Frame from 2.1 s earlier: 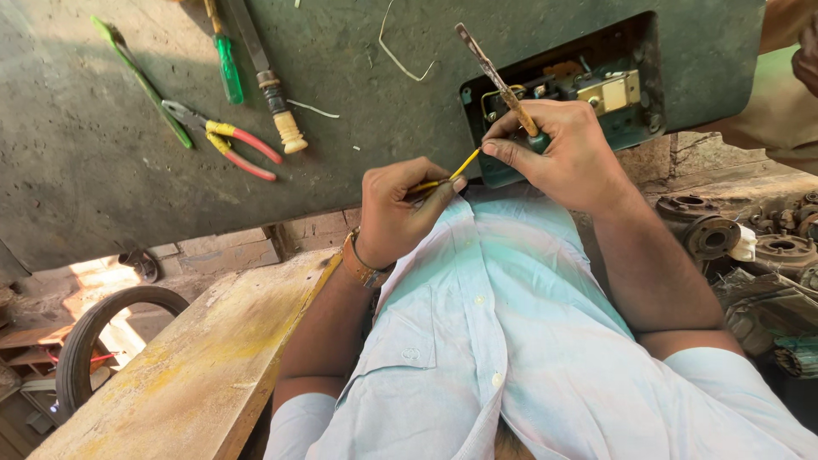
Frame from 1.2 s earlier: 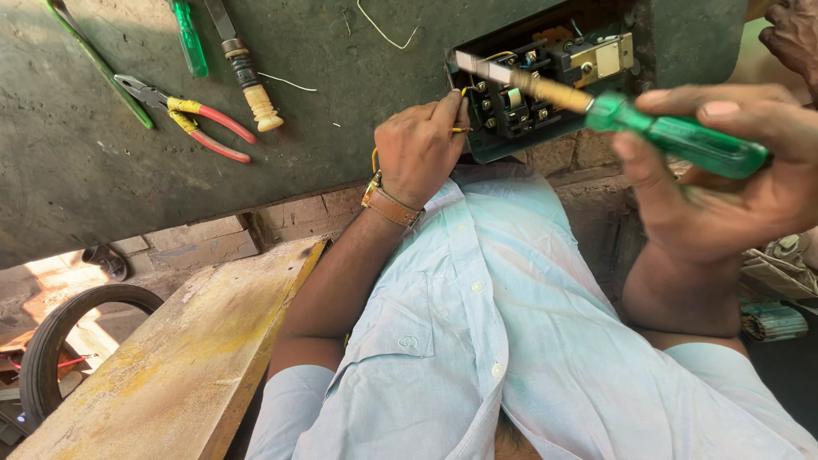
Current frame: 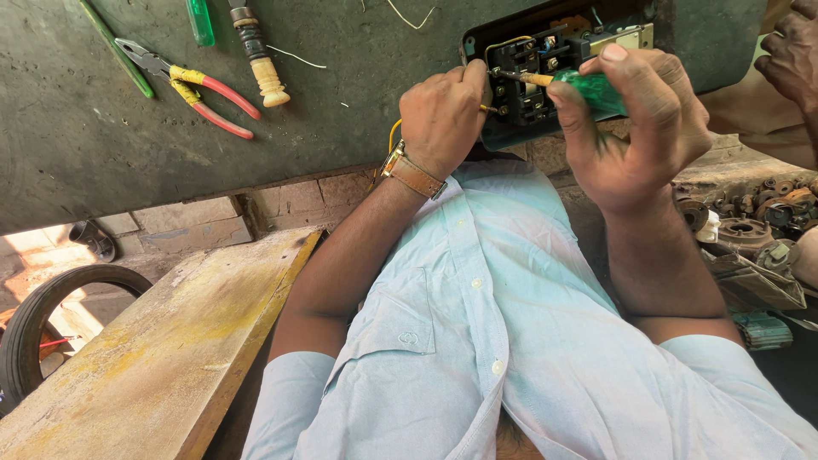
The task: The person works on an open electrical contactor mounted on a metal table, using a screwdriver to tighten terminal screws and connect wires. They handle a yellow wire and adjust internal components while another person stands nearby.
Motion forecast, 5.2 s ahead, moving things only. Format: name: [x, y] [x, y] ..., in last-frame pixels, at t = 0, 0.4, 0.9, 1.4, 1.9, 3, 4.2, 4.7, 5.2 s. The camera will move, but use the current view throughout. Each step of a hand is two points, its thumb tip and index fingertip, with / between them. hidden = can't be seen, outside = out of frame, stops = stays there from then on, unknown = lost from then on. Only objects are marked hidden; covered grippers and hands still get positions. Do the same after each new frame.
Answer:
green-handled screwdriver: [565, 84] [569, 82] [570, 79] [551, 84] [552, 102] [559, 114] [570, 99] [567, 114] [564, 111]
yellow wire: [484, 109] [482, 111] [480, 113] [481, 118] [484, 117] [480, 122] [475, 122] [472, 127] [479, 124]
left hand: [471, 91]/[470, 85] [474, 92]/[471, 87] [477, 94]/[471, 88] [487, 90]/[474, 93] [492, 89]/[475, 94] [489, 98]/[474, 96] [482, 109]/[475, 96] [480, 110]/[473, 102] [483, 114]/[475, 94]
right hand: [552, 87]/[611, 54] [540, 82]/[615, 24] [543, 88]/[612, 27] [561, 112]/[582, 60] [557, 141]/[581, 99] [562, 155]/[587, 116] [591, 112]/[604, 85] [574, 146]/[591, 108] [582, 128]/[581, 105]

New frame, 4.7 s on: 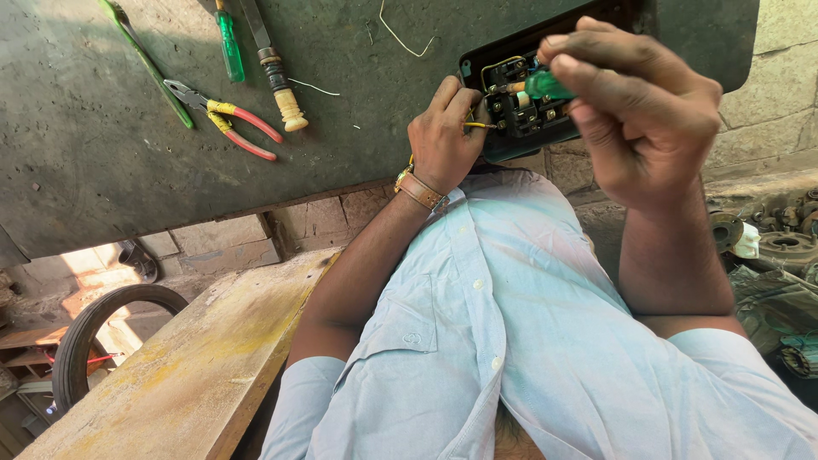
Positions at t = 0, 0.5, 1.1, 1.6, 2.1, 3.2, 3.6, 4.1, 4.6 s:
green-handled screwdriver: [542, 86] [539, 84] [549, 85] [548, 68] [543, 78] [536, 66] [534, 63] [521, 64] [526, 67]
yellow wire: [476, 125] [483, 123] [483, 110] [483, 103] [481, 104] [468, 100] [463, 97] [459, 102] [461, 109]
left hand: [482, 109]/[475, 101] [486, 113]/[477, 95] [484, 110]/[483, 91] [487, 103]/[491, 77] [489, 105]/[490, 84] [480, 91]/[479, 81] stops
right hand: [551, 115]/[562, 78] [558, 99]/[553, 76] [551, 109]/[562, 86] [549, 71]/[552, 42] [545, 95]/[545, 53] [526, 83]/[506, 47] [505, 98]/[488, 68] [507, 105]/[493, 64] [513, 108]/[490, 76]

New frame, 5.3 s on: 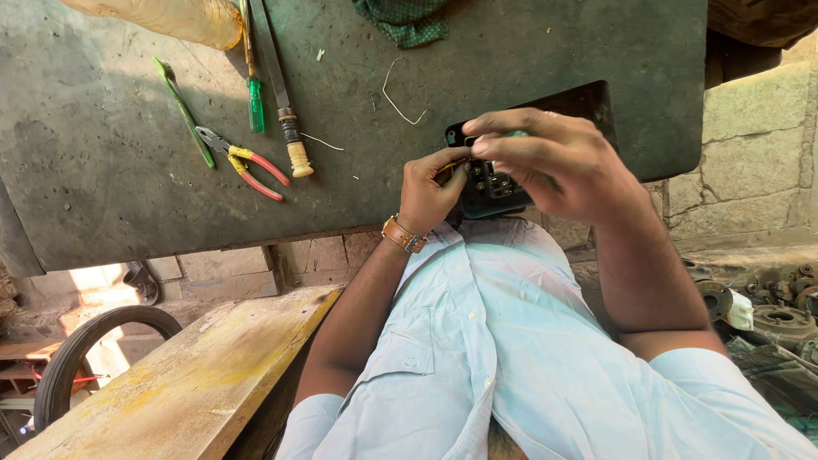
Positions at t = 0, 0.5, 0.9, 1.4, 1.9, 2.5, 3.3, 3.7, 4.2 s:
left hand: [465, 167]/[471, 150] [465, 167]/[472, 151] [462, 168]/[465, 151] [446, 157]/[430, 132] [448, 165]/[436, 145] [454, 167]/[440, 141] [468, 167]/[464, 150] [467, 170]/[463, 155] [466, 171]/[469, 151]
right hand: [492, 164]/[480, 145] [508, 153]/[482, 138] [491, 148]/[490, 129] [440, 176]/[455, 171] [449, 103]/[441, 119] [444, 185]/[444, 182] [497, 130]/[489, 158] [498, 139]/[474, 156] [492, 146]/[482, 170]

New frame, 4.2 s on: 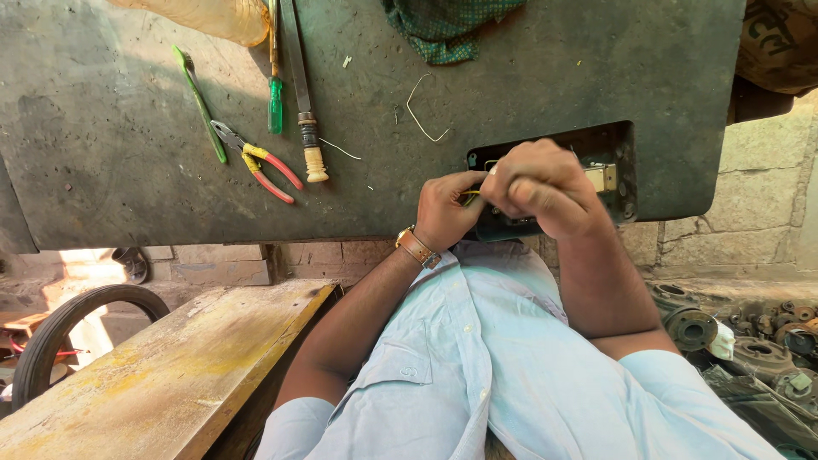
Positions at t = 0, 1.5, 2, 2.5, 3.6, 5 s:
right hand: [527, 189]/[510, 207] [510, 156]/[493, 158] [528, 193]/[510, 200] [519, 212]/[500, 224] [519, 185]/[503, 170] [512, 213]/[484, 215]

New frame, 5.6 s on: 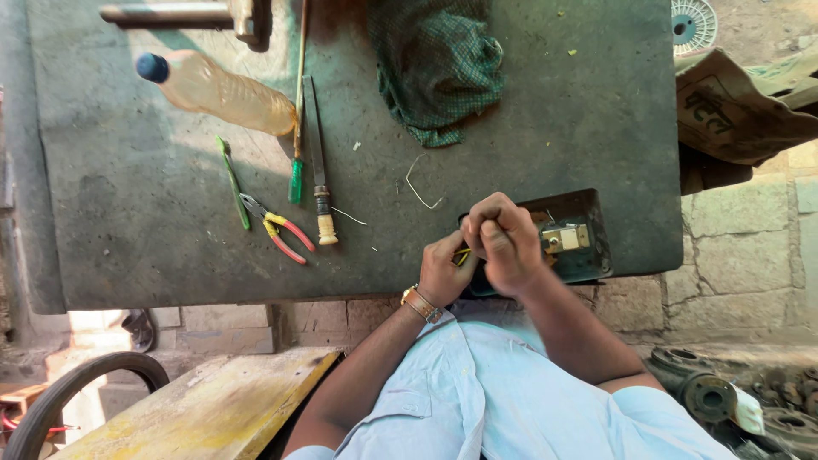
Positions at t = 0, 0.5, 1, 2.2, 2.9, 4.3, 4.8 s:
green-handled screwdriver: hidden [547, 287] [496, 287] [548, 308] [603, 338] hidden [519, 304]
yellow wire: [461, 256] [451, 271] [449, 277] [478, 298] [465, 266] [467, 263] [468, 259]
left hand: [476, 251]/[472, 243] [431, 261]/[429, 239] [445, 292]/[441, 277] [488, 302]/[485, 301] [475, 284]/[473, 280] [479, 283]/[476, 273] [483, 282]/[478, 281]
right hand: [485, 224]/[474, 229] [544, 249]/[532, 250] [461, 289]/[470, 280] [508, 307]/[514, 297] [579, 325]/[575, 305] [521, 306]/[515, 304] [497, 309]/[499, 280]

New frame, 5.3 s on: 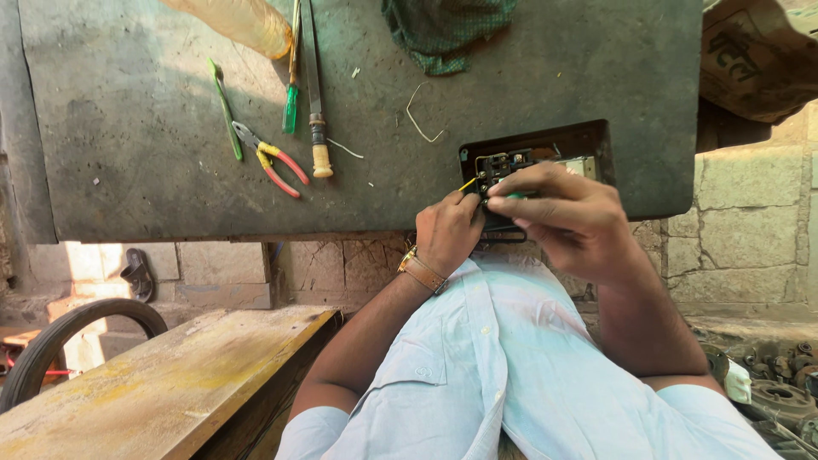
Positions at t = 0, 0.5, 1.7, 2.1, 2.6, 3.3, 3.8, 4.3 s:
green-handled screwdriver: [514, 197] [504, 203] [520, 215] [514, 199] [503, 204] [513, 199] [517, 203] [518, 195]
right hand: [507, 225]/[498, 203] [516, 227]/[512, 202] [508, 232]/[507, 200] [514, 229]/[509, 203] [510, 226]/[506, 201] [519, 215]/[512, 193] [519, 214]/[521, 189] [532, 206]/[528, 188]

